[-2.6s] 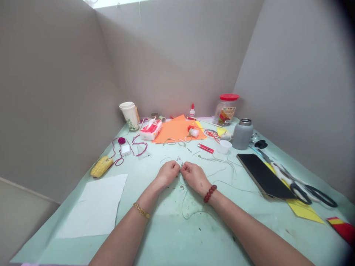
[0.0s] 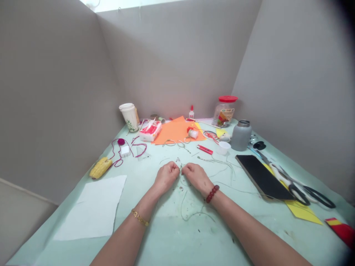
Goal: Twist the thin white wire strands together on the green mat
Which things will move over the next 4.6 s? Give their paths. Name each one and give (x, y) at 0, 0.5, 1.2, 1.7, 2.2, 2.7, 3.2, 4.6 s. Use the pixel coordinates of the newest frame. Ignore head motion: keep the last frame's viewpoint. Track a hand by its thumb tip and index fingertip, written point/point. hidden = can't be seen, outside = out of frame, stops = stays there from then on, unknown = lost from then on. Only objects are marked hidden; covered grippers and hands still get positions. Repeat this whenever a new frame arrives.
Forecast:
thin pale strands with beads: (181, 171) (181, 169) (181, 171) (181, 170) (181, 171) (175, 172) (174, 173) (178, 172)
right hand: (185, 169)/(185, 175) (184, 169)/(184, 171) (183, 171)/(186, 172) (183, 173)/(185, 175) (185, 174)/(187, 177) (182, 173)/(177, 175) (177, 185)/(176, 188) (183, 170)/(180, 171)

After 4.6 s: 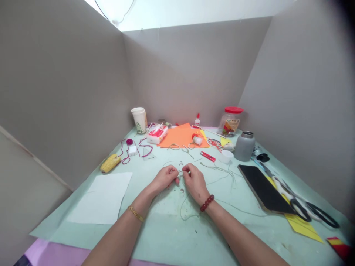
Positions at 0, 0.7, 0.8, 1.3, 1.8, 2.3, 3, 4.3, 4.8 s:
left hand: (179, 174)/(178, 175) (180, 172)/(178, 176) (180, 173)/(178, 176) (179, 175)/(178, 177) (178, 176)/(178, 178) (177, 174)/(178, 177) (178, 173)/(179, 175) (181, 167)/(180, 176) (180, 173)/(178, 175)
right hand: (185, 172)/(183, 174) (180, 173)/(182, 175) (180, 174)/(182, 176) (179, 174)/(184, 177) (254, 145)/(257, 148) (181, 178)/(181, 175) (197, 175)/(196, 180) (186, 177)/(186, 179) (186, 174)/(186, 176)

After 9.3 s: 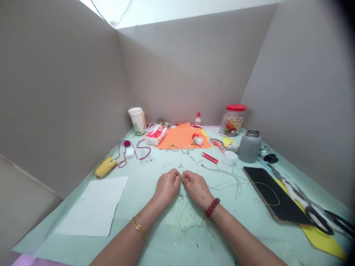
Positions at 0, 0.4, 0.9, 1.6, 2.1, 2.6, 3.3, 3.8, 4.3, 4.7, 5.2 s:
thin pale strands with beads: (182, 177) (183, 179) (183, 177) (177, 172) (177, 177) (181, 177) (180, 178) (180, 176) (177, 177) (178, 179) (181, 178)
left hand: (178, 176)/(180, 180) (176, 176)/(178, 181) (178, 177)/(179, 181) (173, 169)/(179, 182) (176, 179)/(178, 180) (175, 179)/(178, 179) (180, 180)/(180, 178) (178, 176)/(176, 179) stops
right hand: (185, 178)/(185, 184) (189, 180)/(187, 185) (191, 182)/(190, 187) (181, 171)/(176, 172) (174, 184)/(169, 175) (187, 181)/(185, 185) (184, 181)/(183, 181) (185, 177)/(182, 177) (182, 178)/(179, 182) (182, 177)/(181, 183) (188, 168)/(189, 171)

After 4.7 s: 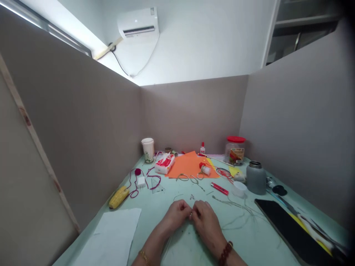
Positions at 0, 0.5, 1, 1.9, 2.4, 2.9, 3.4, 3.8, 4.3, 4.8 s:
right hand: (196, 209)/(195, 215) (201, 198)/(203, 201) (304, 213)/(301, 211) (210, 214)/(207, 221) (215, 213)/(214, 217) (199, 213)/(199, 217) (199, 212)/(198, 215) (199, 210)/(197, 213) (199, 209)/(198, 215) (198, 208)/(197, 212)

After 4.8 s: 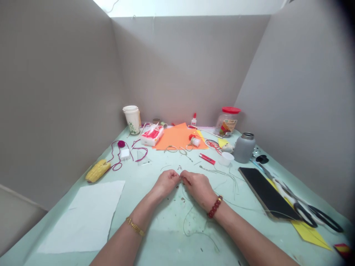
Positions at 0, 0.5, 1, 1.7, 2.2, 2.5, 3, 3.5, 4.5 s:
right hand: (186, 179)/(184, 182) (185, 179)/(183, 183) (186, 182)/(185, 182) (187, 181)/(186, 186) (189, 182)/(187, 186) (188, 182)/(184, 181) (190, 181)/(183, 182) (188, 182)/(187, 184) (187, 183)/(187, 189)

